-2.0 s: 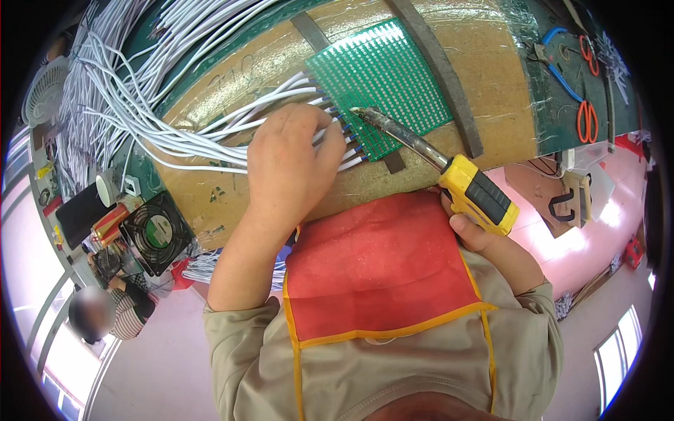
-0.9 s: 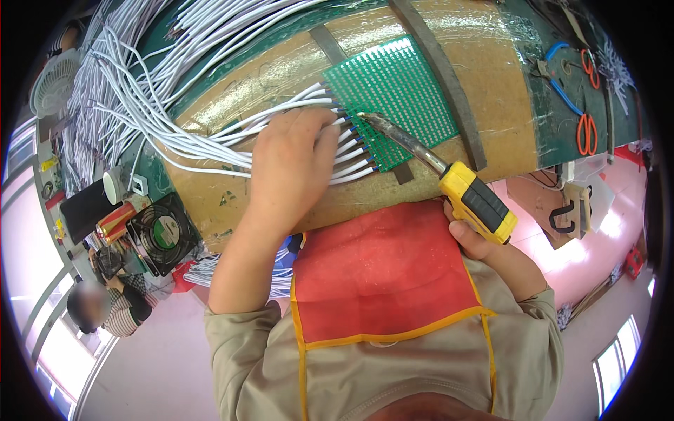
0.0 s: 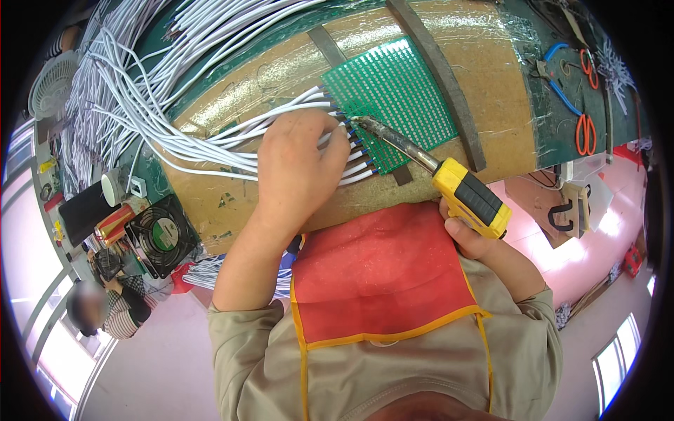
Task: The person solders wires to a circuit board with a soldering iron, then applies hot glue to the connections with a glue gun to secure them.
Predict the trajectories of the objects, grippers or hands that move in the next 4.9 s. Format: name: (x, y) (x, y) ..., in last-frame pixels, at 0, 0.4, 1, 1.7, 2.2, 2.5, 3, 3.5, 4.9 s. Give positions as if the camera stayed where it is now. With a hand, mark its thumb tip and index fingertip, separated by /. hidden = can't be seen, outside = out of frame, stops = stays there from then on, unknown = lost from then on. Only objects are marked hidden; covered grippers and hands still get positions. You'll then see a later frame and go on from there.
yellow soldering gun: (459, 186) (468, 188) (469, 186) (461, 177) (458, 176) (458, 177) (474, 173) (467, 168) (457, 168)
left hand: (338, 133)/(331, 132) (337, 133)/(330, 132) (321, 128)/(312, 123) (329, 122)/(323, 119) (332, 121)/(325, 119) (332, 121)/(325, 119) (332, 122)/(323, 120) (313, 111)/(309, 102) (332, 106)/(322, 105)

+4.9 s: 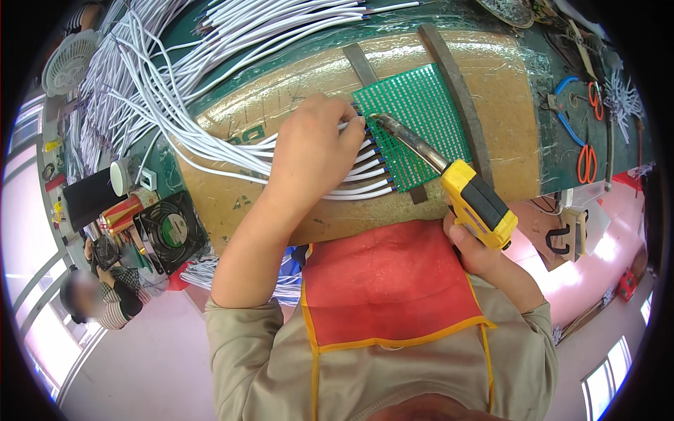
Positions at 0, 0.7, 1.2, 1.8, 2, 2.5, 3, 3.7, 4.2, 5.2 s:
yellow soldering gun: (467, 191) (460, 190) (470, 191) (467, 189) (467, 190) (469, 187) (472, 188) (462, 181) (465, 179) (482, 177)
left hand: (358, 122)/(348, 119) (358, 122)/(348, 122) (353, 122)/(343, 119) (354, 122)/(343, 119) (352, 122)/(340, 118) (338, 119)/(331, 113) (336, 115)/(334, 99) (345, 109)/(339, 106) stops
right hand: (444, 231)/(444, 215) (441, 230)/(445, 209) (446, 230)/(446, 224) (444, 229)/(445, 222) (443, 228)/(445, 222) (446, 228)/(446, 220) (448, 228)/(447, 224) (438, 225)/(441, 206) (444, 219)/(444, 192) (457, 227)/(450, 187)

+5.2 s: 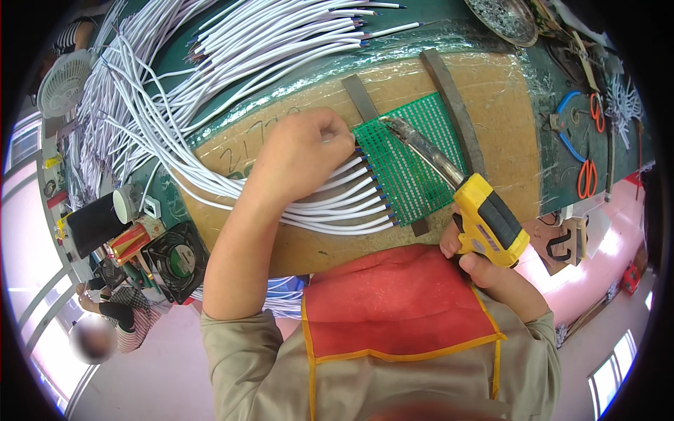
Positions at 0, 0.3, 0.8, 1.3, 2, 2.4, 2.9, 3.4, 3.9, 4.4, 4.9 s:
yellow soldering gun: (481, 206) (478, 211) (475, 214) (474, 213) (466, 213) (464, 208) (463, 207) (471, 212) (509, 206) (558, 94) (556, 95)
left hand: (344, 140)/(339, 141) (342, 140)/(338, 142) (332, 169)/(329, 156) (333, 153)/(329, 147) (349, 145)/(337, 144) (350, 144)/(338, 146) (351, 145)/(338, 147) (350, 145)/(338, 148) (350, 142)/(337, 146) (345, 142)/(332, 143) (350, 141)/(338, 138)
right hand: (456, 258)/(450, 216) (452, 262)/(452, 250) (448, 260)/(451, 237) (444, 258)/(448, 241) (443, 260)/(440, 233) (444, 258)/(444, 218) (446, 253)/(446, 232) (449, 253)/(446, 247) (484, 251)/(470, 238) (566, 108)/(547, 111) (544, 138)/(555, 125)

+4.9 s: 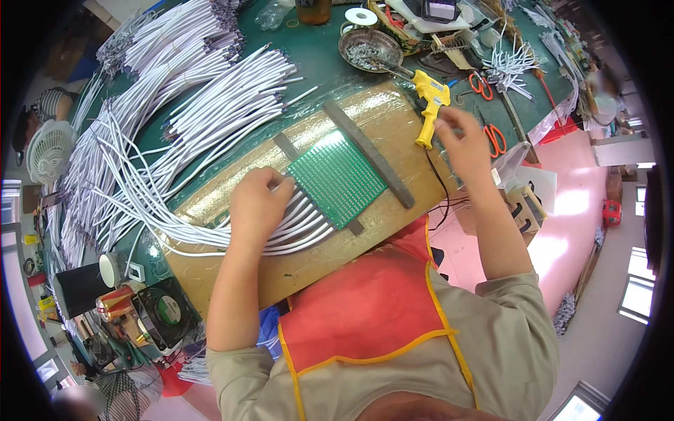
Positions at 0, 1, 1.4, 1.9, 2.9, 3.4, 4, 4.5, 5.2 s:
green circuit board panel: (337, 179) (351, 184) (349, 188) (339, 162) (350, 152) (353, 151) (347, 139) (336, 141) (341, 141)
left hand: (289, 183)/(281, 186) (303, 189)/(292, 177) (301, 185)/(293, 172) (288, 177)/(282, 166) (315, 206)/(314, 177) (315, 205)/(314, 177) (303, 197)/(287, 174) (307, 212)/(292, 197) (309, 185)/(293, 171)
right hand: (434, 127)/(441, 115) (370, 121)/(370, 106) (312, 171)/(306, 154) (371, 109)/(356, 86) (364, 129)/(358, 130) (362, 131)/(356, 130) (362, 123)/(354, 118) (360, 111)/(352, 111) (366, 116)/(351, 111)

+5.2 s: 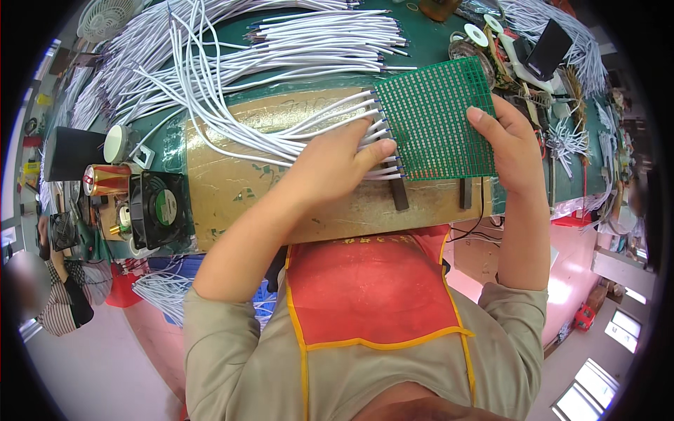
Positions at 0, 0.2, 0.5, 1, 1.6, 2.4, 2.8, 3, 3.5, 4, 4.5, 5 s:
green circuit board panel: (437, 120) (441, 114) (444, 122) (443, 124) (441, 126) (436, 135) (443, 155) (448, 166) (444, 190) (443, 194) (444, 178) (448, 162)
left hand: (384, 144)/(367, 125) (398, 123)/(397, 125) (400, 132)/(404, 137) (394, 130)/(397, 134) (395, 136)/(402, 136) (395, 143)/(399, 140) (403, 159)/(400, 162) (402, 168)/(398, 169) (400, 194)/(402, 187) (400, 200)/(397, 192) (390, 155)/(387, 137) (404, 132)/(395, 133)
right hand: (470, 112)/(455, 101) (475, 108)/(460, 96) (472, 112)/(458, 103) (471, 114)/(459, 108) (468, 117)/(458, 112) (462, 126)/(451, 115) (464, 105)/(468, 64) (416, 135)/(415, 107) (411, 180)/(411, 164) (410, 184)/(409, 171) (410, 163)/(418, 150) (416, 134)/(428, 126)

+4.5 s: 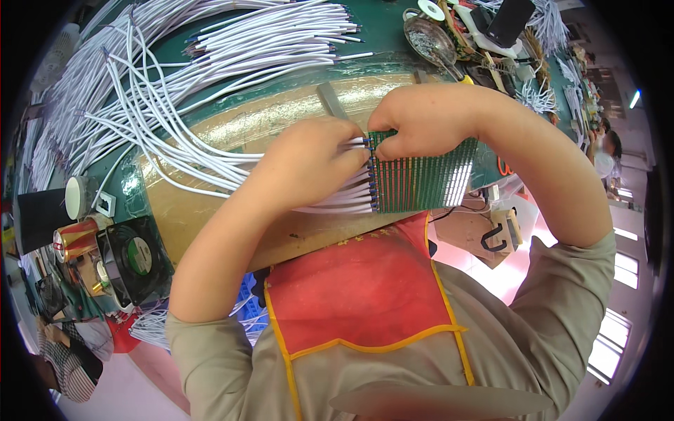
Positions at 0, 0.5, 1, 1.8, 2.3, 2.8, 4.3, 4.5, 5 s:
green circuit board panel: (421, 171) (423, 152) (425, 147) (425, 124) (409, 85) (418, 90) (400, 116) (395, 131) (507, 131)
bunch of white wires: (200, 162) (203, 156) (202, 157) (216, 157) (210, 157) (214, 160) (223, 138) (219, 139) (217, 144)
left hand: (361, 155)/(354, 135) (372, 128)/(361, 129) (371, 120)/(360, 122) (378, 152)/(365, 141) (372, 122)/(367, 123) (377, 128)/(372, 130) (361, 152)/(362, 146) (349, 152)/(352, 144) (342, 172)/(340, 160)
right hand: (384, 161)/(389, 143) (385, 128)/(396, 116) (386, 118)/(395, 110) (385, 103)/(394, 90) (401, 162)/(403, 160) (390, 134)/(395, 105) (417, 149)/(405, 147) (416, 167)/(414, 162) (513, 148)/(506, 155)

